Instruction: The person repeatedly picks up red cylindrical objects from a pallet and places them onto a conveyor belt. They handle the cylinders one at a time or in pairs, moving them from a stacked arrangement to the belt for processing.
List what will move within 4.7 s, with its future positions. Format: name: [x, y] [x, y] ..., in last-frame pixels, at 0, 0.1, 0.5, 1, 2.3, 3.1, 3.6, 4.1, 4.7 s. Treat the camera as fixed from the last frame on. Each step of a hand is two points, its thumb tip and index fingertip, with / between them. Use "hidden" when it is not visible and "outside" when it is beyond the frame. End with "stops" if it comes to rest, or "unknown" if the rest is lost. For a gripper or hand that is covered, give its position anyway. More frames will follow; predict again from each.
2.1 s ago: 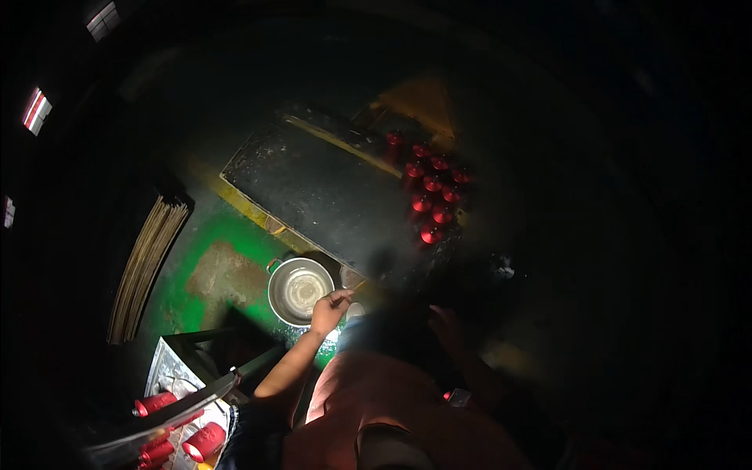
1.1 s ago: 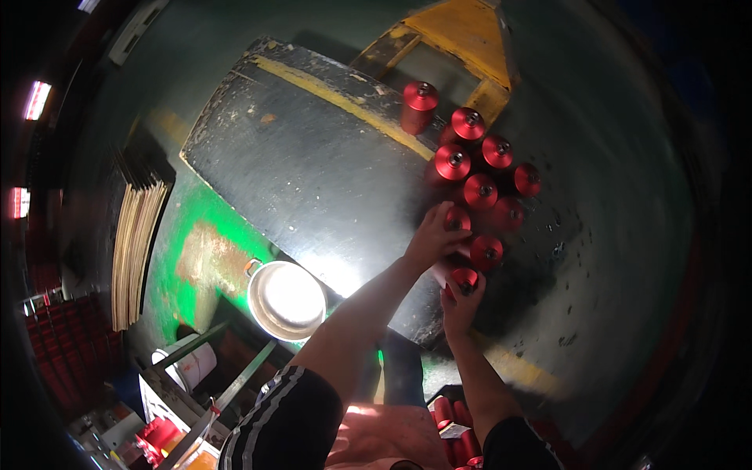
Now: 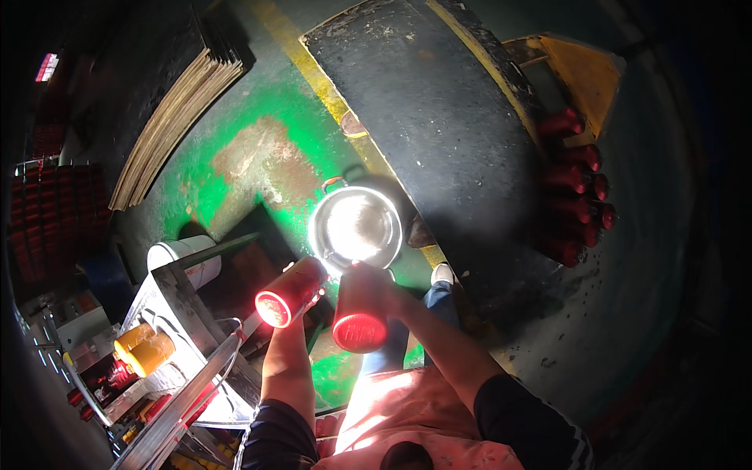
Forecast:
red metal cylinder bottle: [290, 293] [290, 292] [295, 293] [394, 177] [425, 158] stops
red metal cylinder bottle: [362, 308] [359, 311] [366, 314] [466, 214] [468, 195] stops
red metal cylinder bottle: [570, 209] [570, 209] [570, 209] [570, 209] [572, 212] [309, 291] [290, 288] [295, 287] [416, 262]
red metal cylinder bottle: [562, 250] [562, 250] [562, 250] [562, 250] [559, 261] [387, 302] [360, 302] [369, 307] [497, 275]
left hand: [287, 263]/[313, 262] [286, 263]/[312, 262] [284, 265]/[312, 266] [377, 172]/[366, 155] [566, 230]/[582, 223] [321, 271]/[334, 265] [291, 265]/[310, 255] [294, 266]/[314, 256] [388, 260]/[392, 237]
right hand: [368, 268]/[350, 268] [369, 268]/[347, 271] [372, 270]/[350, 277] [464, 227]/[464, 208] [549, 270]/[563, 258] [392, 271]/[378, 269] [364, 260]/[345, 264] [370, 264]/[349, 270] [501, 280]/[509, 262]

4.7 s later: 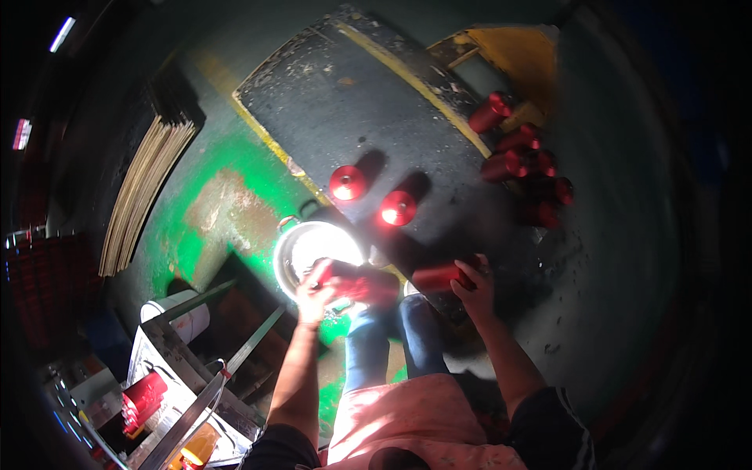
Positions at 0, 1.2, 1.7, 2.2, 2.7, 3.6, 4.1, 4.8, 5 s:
red metal cylinder bottle: [358, 283] [429, 256] stops
red metal cylinder bottle: [445, 278] [478, 257] stops
red metal cylinder bottle: [504, 167] [503, 161] [325, 245] [291, 330] [264, 334] [344, 242] [449, 183] [451, 189] [452, 191]
red metal cylinder bottle: [538, 214] [541, 216] [463, 267] [362, 311] [344, 309] [542, 269] [519, 238] [518, 248] [518, 248]
left hand: [333, 286]/[331, 264] [506, 181]/[516, 164] [339, 279]/[339, 253] [270, 307]/[279, 298] [259, 310]/[275, 301] [285, 202]/[311, 179] [456, 201]/[464, 183] [519, 151]/[533, 136] [517, 150]/[529, 135]
right hand: [453, 283]/[455, 263] [532, 220]/[542, 204] [499, 256]/[490, 226] [328, 300]/[325, 300] [310, 311]/[312, 305] [581, 261]/[568, 239] [503, 247]/[511, 231] [541, 193]/[552, 177] [540, 191]/[551, 176]

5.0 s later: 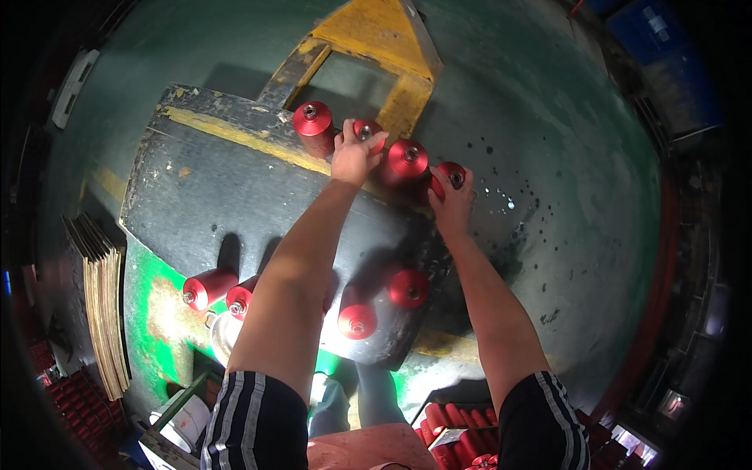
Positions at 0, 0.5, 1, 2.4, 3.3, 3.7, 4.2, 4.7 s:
red metal cylinder bottle: [365, 137] [220, 319] [216, 429] [208, 414] [353, 365] [351, 358] stops
red metal cylinder bottle: [447, 181] [489, 235] [244, 423] [268, 426] [409, 340] [405, 345] stops
red metal cylinder bottle: [314, 127] [314, 127] [314, 127] [314, 127] [314, 127] [314, 127] [324, 122] [255, 167]
left hand: [376, 158]/[383, 132] [167, 335]/[165, 300] [203, 407]/[210, 398] [196, 399]/[210, 392] [369, 368]/[362, 356] [330, 348]/[333, 335] [334, 142]/[343, 114] [259, 185]/[247, 154]
right hand: [431, 192]/[436, 168] [520, 247]/[535, 217] [244, 387]/[230, 392] [273, 396]/[259, 391] [398, 347]/[396, 335] [405, 227]/[410, 199] [397, 171]/[398, 149] [410, 177]/[415, 150]

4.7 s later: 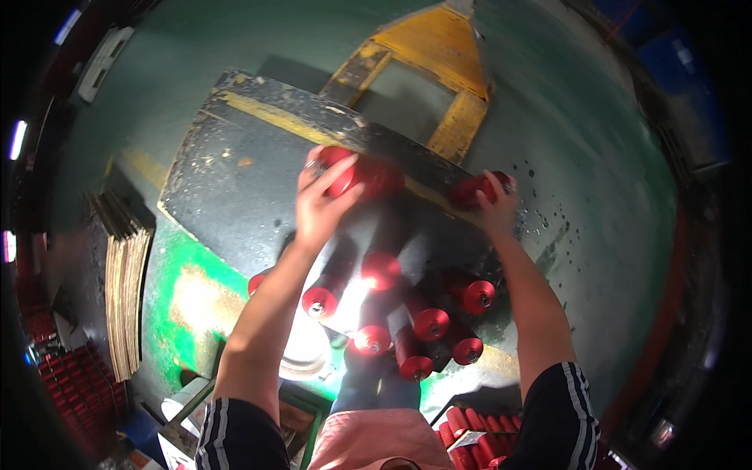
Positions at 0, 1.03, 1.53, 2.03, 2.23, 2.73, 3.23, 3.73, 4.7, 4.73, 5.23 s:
red metal cylinder bottle: [371, 337] [371, 337] [371, 337] [371, 337] [371, 337] [371, 337] [371, 337] [371, 337] [371, 337] [371, 337] [371, 320]
red metal cylinder bottle: [464, 347] [464, 347] [464, 347] [464, 347] [464, 347] [464, 347] [464, 347] [464, 347] [464, 347] [464, 347] [459, 330]
red metal cylinder bottle: [355, 174] [229, 424] [212, 440] outside outside outside outside outside hidden hidden hidden
red metal cylinder bottle: [482, 190] [237, 399] [233, 452] outside outside outside outside outside hidden hidden hidden
left hand: [355, 192]/[349, 160] [231, 414]/[236, 403] [216, 428]/[222, 421] outside outside outside outside outside [370, 356]/[370, 345] [375, 340]/[373, 329] [378, 308]/[377, 302]
right hand: [479, 195]/[487, 172] [238, 389]/[221, 408] [232, 446]/[218, 456] outside outside outside outside outside [462, 385]/[473, 367] [463, 374]/[475, 355] [447, 329]/[450, 315]

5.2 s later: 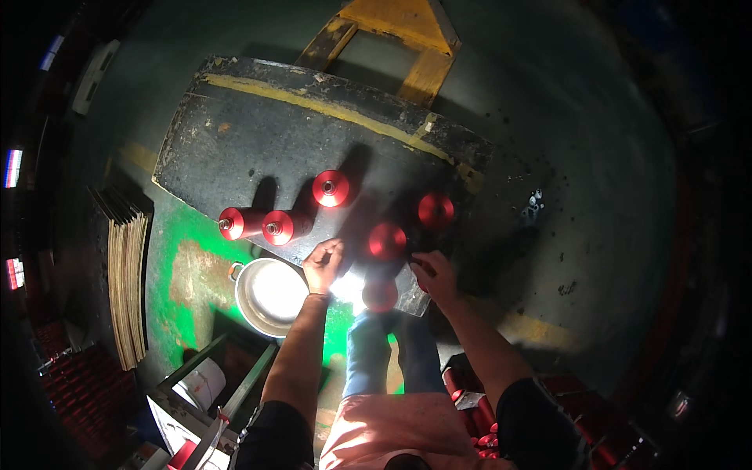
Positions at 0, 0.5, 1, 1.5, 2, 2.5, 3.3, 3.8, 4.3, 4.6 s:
red metal cylinder bottle: [333, 258] hidden hidden hidden outside hidden outside outside stops
red metal cylinder bottle: [387, 242] [389, 244] [418, 307] [342, 455] outside outside outside outside stops
red metal cylinder bottle: [380, 294] [379, 296] [340, 334] outside outside hidden outside outside stops
red metal cylinder bottle: [427, 270] [412, 278] [439, 341] [392, 452] outside outside outside outside stops
left hand: [339, 247]/[338, 241] [390, 315]/[389, 303] [341, 355]/[339, 344] outside outside unknown
right hand: [413, 269]/[414, 254] [384, 257]/[388, 241] [424, 332]/[428, 318] [364, 458]/[356, 453] outside outside [173, 465]/[167, 458] outside/[147, 468] outside outside

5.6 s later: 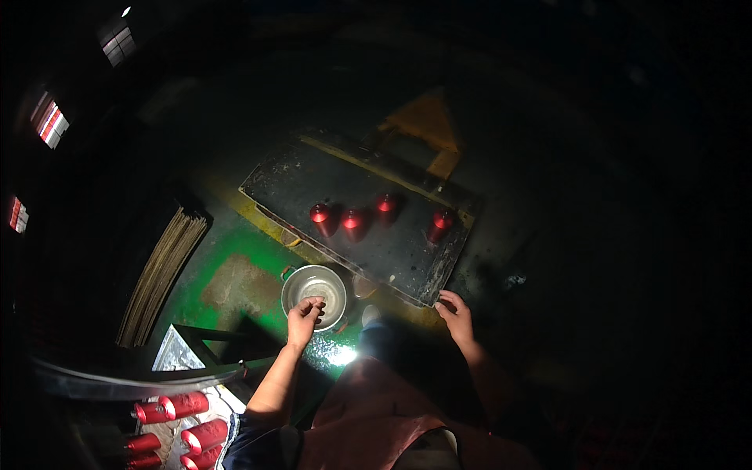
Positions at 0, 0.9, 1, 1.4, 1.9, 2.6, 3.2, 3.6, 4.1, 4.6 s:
red metal cylinder bottle: [322, 219] [322, 219] [322, 219] [309, 232] [329, 283] [293, 426] outside [207, 464] [220, 441] [220, 441]
red metal cylinder bottle: [354, 223] [333, 227] [327, 239] [316, 254] hidden hidden outside outside outside outside
red metal cylinder bottle: [387, 207] [387, 207] [387, 207] [378, 220] [409, 277] [346, 369] [256, 452] [216, 454] [233, 430] [233, 430]
red metal cylinder bottle: [439, 226] [425, 221] [414, 221] [380, 232] [418, 287] [372, 413] outside outside outside outside
left hand: [317, 305]/[322, 300] [334, 229]/[328, 223] [317, 235]/[306, 230] [313, 236]/[308, 231] [321, 287]/[322, 282] [283, 465]/[275, 454] outside outside outside outside
right hand: [436, 305]/[440, 292] [434, 220]/[437, 214] [413, 227]/[415, 219] [375, 224]/[377, 218] [412, 283]/[412, 275] [353, 401]/[344, 395] outside outside [191, 468]/[182, 463] outside

